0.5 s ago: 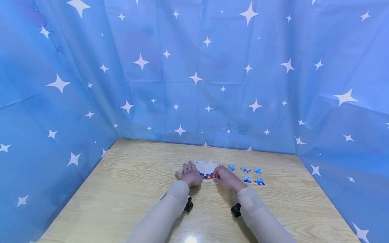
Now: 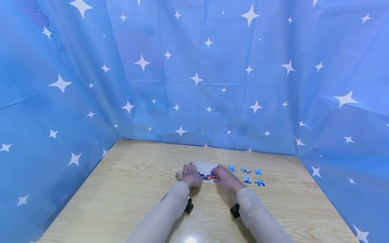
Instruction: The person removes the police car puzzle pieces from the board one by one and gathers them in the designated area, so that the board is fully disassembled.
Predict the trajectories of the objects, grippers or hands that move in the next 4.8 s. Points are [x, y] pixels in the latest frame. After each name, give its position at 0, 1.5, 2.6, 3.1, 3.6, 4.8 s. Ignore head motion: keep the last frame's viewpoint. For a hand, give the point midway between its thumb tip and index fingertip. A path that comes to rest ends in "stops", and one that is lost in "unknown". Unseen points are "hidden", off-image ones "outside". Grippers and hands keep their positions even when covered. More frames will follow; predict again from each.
red, orange and blue puzzle piece: [214, 175] [219, 176] [248, 182] [263, 188] [265, 193] hidden
right hand: [217, 178] [224, 176] [251, 183] [265, 189] [269, 194] [241, 181]

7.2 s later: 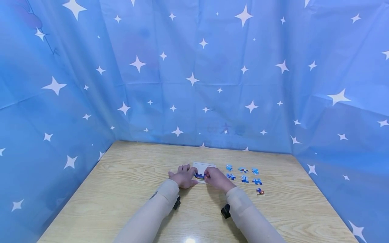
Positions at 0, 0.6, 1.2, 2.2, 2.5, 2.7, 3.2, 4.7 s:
dark blue puzzle piece with orange tab: [202, 177] [208, 177] [221, 179] [243, 190] [245, 191] [245, 191] hidden [248, 190]
right hand: [209, 178] [215, 179] [229, 182] [250, 192] [253, 193] [253, 193] [243, 185] [205, 177]

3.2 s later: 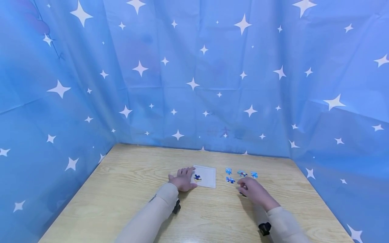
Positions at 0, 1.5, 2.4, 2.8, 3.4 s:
dark blue corner puzzle piece: [198, 177] [198, 177] [208, 175] [215, 178] [225, 181]
right hand: [242, 187] [204, 180] [214, 178] [222, 181] [232, 184]

